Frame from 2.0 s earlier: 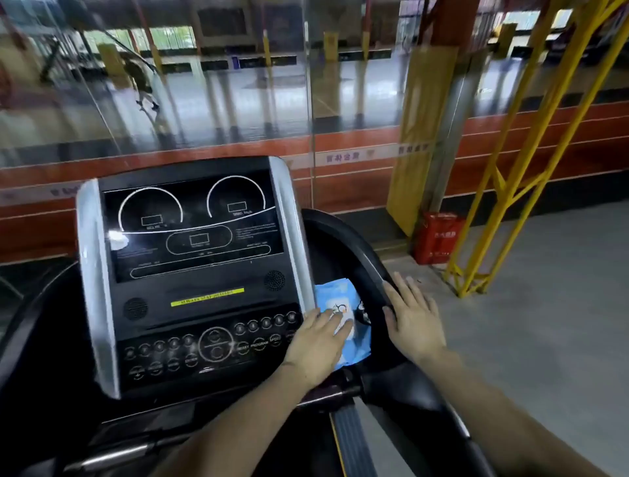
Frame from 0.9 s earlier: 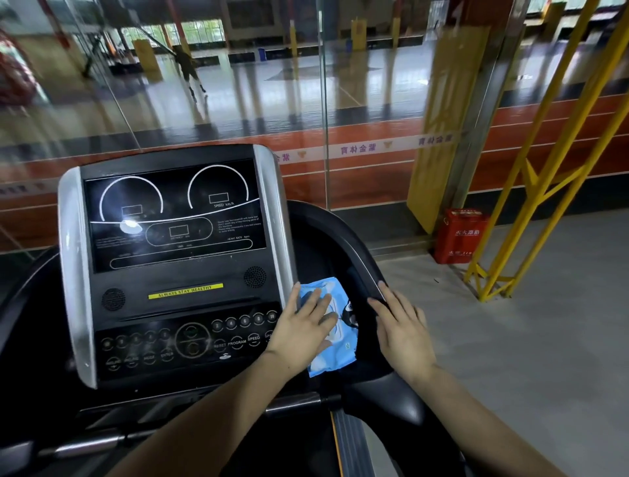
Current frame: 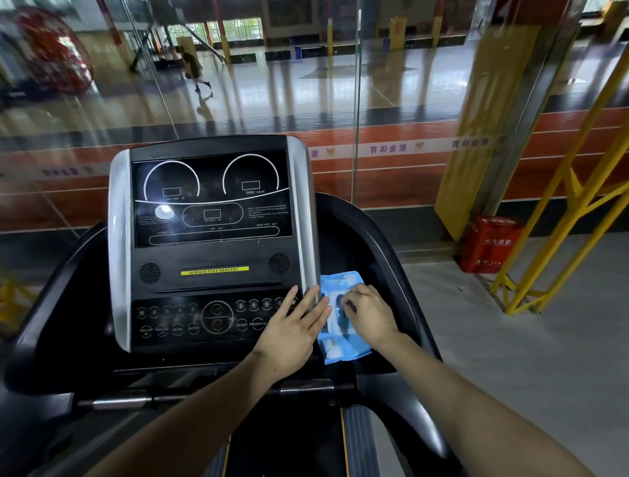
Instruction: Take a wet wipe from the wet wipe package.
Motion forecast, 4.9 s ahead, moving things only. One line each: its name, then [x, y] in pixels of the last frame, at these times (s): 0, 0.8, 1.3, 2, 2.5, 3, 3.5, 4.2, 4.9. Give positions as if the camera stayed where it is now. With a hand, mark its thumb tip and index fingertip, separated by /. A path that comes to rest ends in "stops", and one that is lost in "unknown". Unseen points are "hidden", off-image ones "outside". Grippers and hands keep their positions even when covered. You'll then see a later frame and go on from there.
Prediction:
blue wet wipe package: [343, 318] [343, 317] [344, 318] [344, 318] [345, 319] [345, 319] [345, 318] [344, 318] [349, 332]
right hand: [347, 303]/[346, 308] [352, 307]/[350, 311] [353, 307]/[349, 314] [369, 338]/[360, 327] [358, 315]/[350, 303] [345, 309]/[343, 296] [349, 321]/[356, 319] [355, 311]/[353, 315] [367, 258]/[368, 263]

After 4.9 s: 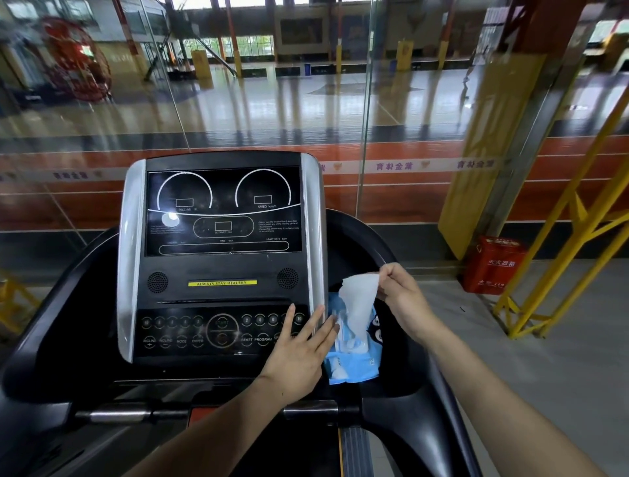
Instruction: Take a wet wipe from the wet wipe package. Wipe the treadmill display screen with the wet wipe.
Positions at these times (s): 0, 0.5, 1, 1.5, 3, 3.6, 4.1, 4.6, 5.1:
blue wet wipe package: [354, 351] [349, 337] [352, 336] [354, 337] [340, 308] stops
white wet wipe: [358, 307] hidden hidden hidden [292, 273] [196, 234] [158, 228] [145, 233] [134, 212]
left hand: [321, 359]/[334, 320] [319, 359]/[333, 321] [322, 356]/[335, 318] [327, 353]/[346, 318] [272, 258]/[268, 247] [180, 198]/[176, 201] [152, 202]/[150, 196] [137, 214]/[138, 219] [128, 194]/[134, 196]
right hand: [377, 277]/[378, 283] [350, 351]/[360, 330] [353, 317]/[364, 305] [361, 312]/[369, 313] [301, 248]/[303, 239] [208, 229]/[201, 204] [177, 211]/[171, 216] [155, 222]/[140, 211] [135, 194]/[132, 193]

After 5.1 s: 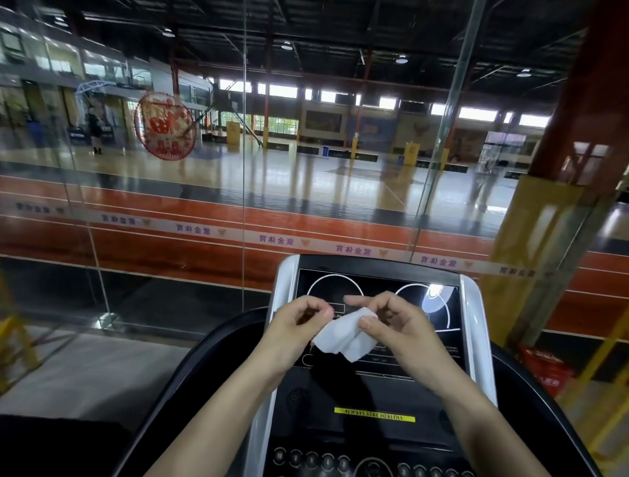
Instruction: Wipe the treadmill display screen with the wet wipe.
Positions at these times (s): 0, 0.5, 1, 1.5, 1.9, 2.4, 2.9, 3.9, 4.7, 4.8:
white wet wipe: [347, 335] [339, 339] [337, 270] [324, 285] [316, 283] [317, 285] [342, 287] [332, 287] [352, 291] [341, 289]
left hand: [330, 309]/[334, 312] [332, 326]/[333, 322] [284, 311]/[290, 293] [281, 311]/[287, 284] [278, 314]/[283, 281] [278, 313]/[284, 282] [280, 315]/[284, 282] [281, 315]/[282, 281] [300, 309]/[298, 279] [307, 309]/[306, 281]
right hand: [359, 319]/[365, 320] [340, 317]/[345, 302] [332, 269]/[333, 272] [316, 301]/[319, 303] [311, 303]/[306, 280] [305, 300]/[313, 275] [341, 306]/[335, 277] [327, 303]/[324, 279] [344, 306]/[344, 277] [330, 301]/[331, 278]

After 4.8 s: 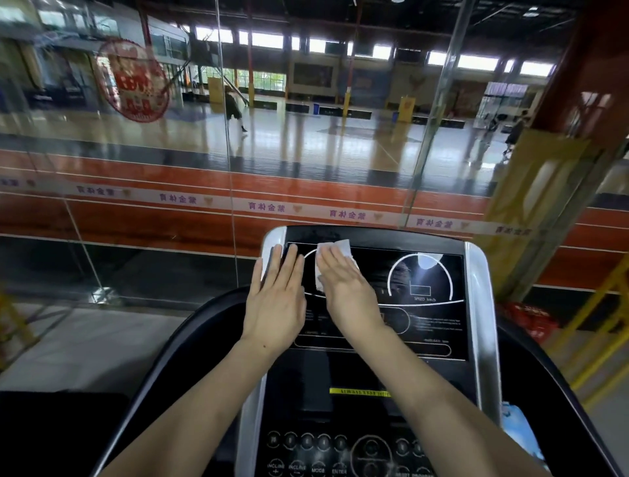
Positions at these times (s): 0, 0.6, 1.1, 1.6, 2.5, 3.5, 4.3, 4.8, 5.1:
white wet wipe: [335, 263] [377, 270] [446, 274] [451, 276] [413, 285] [306, 268] [313, 318] [340, 323] [318, 317]
left hand: [298, 288]/[296, 256] [341, 293]/[338, 258] [367, 294]/[362, 261] [379, 301]/[373, 269] [312, 315]/[309, 282] [263, 316]/[264, 281] [265, 317]/[264, 281] [263, 317]/[263, 279] [277, 323]/[277, 286]
right hand: [324, 276]/[324, 252] [368, 287]/[368, 259] [443, 282]/[449, 257] [440, 283]/[445, 257] [408, 298]/[405, 272] [307, 286]/[294, 261] [304, 340]/[302, 308] [329, 342]/[328, 315] [307, 335]/[308, 307]

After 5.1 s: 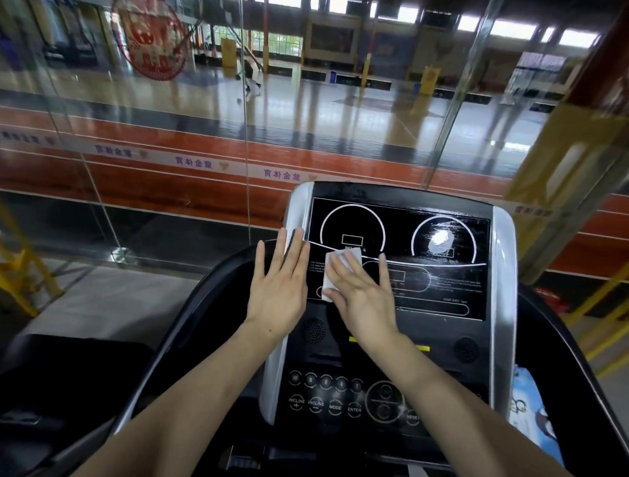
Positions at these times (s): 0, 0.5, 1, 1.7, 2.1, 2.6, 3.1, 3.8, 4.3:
white wet wipe: [341, 271] [367, 278] [448, 292] [471, 274] [472, 299] [430, 286] [462, 291] [442, 302] [478, 305]
left hand: [302, 274]/[303, 239] [321, 279]/[318, 245] [340, 291]/[340, 255] [388, 290]/[388, 258] [400, 288]/[399, 256] [392, 288]/[391, 256] [395, 289]/[393, 257] [386, 297]/[385, 264] [386, 310]/[386, 279]
right hand: [329, 288]/[332, 261] [355, 295]/[357, 271] [437, 304]/[435, 283] [465, 281]/[462, 261] [469, 308]/[464, 287] [430, 302]/[422, 277] [456, 303]/[451, 280] [439, 315]/[432, 296] [476, 315]/[477, 306]

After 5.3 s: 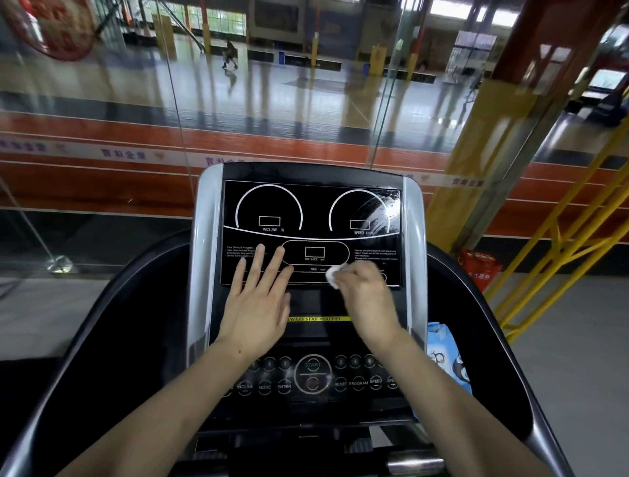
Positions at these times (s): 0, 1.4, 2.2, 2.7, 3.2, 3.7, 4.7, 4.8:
white wet wipe: [335, 275] [238, 232] [236, 278] [230, 279] [354, 284] [401, 298] [386, 301] [379, 300]
left hand: [285, 295]/[285, 266] [208, 275]/[207, 238] [198, 282]/[201, 241] [204, 299]/[210, 260] [265, 308]/[271, 270] [315, 325]/[320, 286] [321, 348]/[323, 307] [314, 350]/[316, 310]
right hand: [344, 289]/[338, 282] [256, 242]/[246, 241] [246, 284]/[236, 282] [237, 285]/[228, 285] [363, 289]/[355, 283] [410, 304]/[402, 297] [390, 310]/[386, 302] [382, 309]/[377, 302]

